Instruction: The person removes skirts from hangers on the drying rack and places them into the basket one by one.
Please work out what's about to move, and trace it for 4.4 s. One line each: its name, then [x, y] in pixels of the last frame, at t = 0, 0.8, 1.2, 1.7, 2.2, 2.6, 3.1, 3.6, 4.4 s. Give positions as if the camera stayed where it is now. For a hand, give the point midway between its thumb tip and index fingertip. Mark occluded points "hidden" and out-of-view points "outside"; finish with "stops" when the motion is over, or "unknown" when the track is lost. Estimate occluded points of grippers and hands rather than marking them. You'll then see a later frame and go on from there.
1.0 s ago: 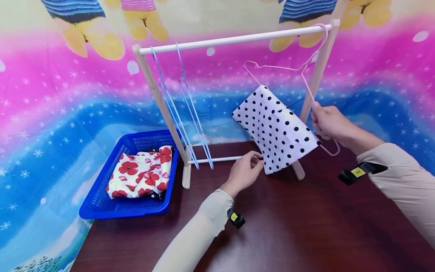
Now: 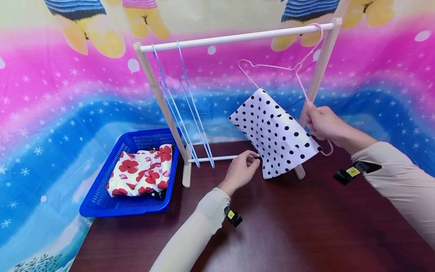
white skirt with black polka dots: [274, 135] [274, 136] [273, 138] [269, 140] [267, 141] [263, 142] [257, 143] [253, 145] [255, 148]
pink wire hanger: [291, 88] [289, 89] [285, 90] [280, 91] [276, 91] [272, 92] [264, 93] [260, 94] [265, 92]
left hand: [261, 158] [259, 159] [257, 159] [255, 157] [249, 157] [244, 156] [241, 158] [241, 157] [238, 154]
right hand: [313, 112] [312, 112] [307, 112] [301, 112] [298, 113] [294, 114] [287, 115] [282, 117] [287, 114]

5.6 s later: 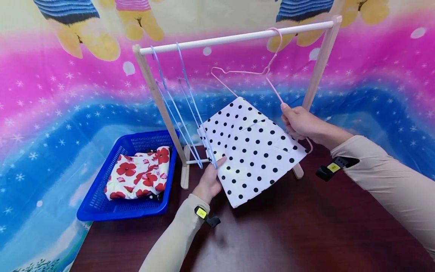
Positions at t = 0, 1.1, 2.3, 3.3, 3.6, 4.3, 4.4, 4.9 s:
white skirt with black polka dots: [251, 151] [249, 154] [246, 159] [246, 160] [248, 160] stops
left hand: [229, 156] [224, 160] [221, 166] [219, 169] [219, 170] [219, 174] [219, 175] [220, 179]
right hand: [288, 113] [291, 113] [287, 113] [291, 113] [294, 113] stops

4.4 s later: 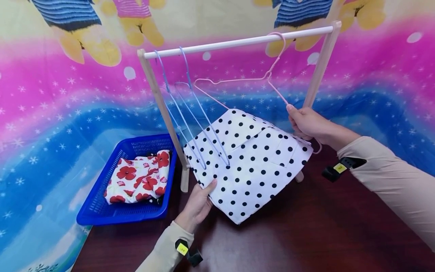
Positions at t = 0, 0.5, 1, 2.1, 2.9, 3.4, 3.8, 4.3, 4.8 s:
white skirt with black polka dots: [247, 165] [249, 166] [248, 166] [249, 166] [245, 167] [245, 167] [243, 169] [242, 171] [241, 172]
left hand: [219, 178] [220, 183] [217, 183] [210, 186] [204, 186] [201, 188] [198, 189] [194, 190] [193, 191]

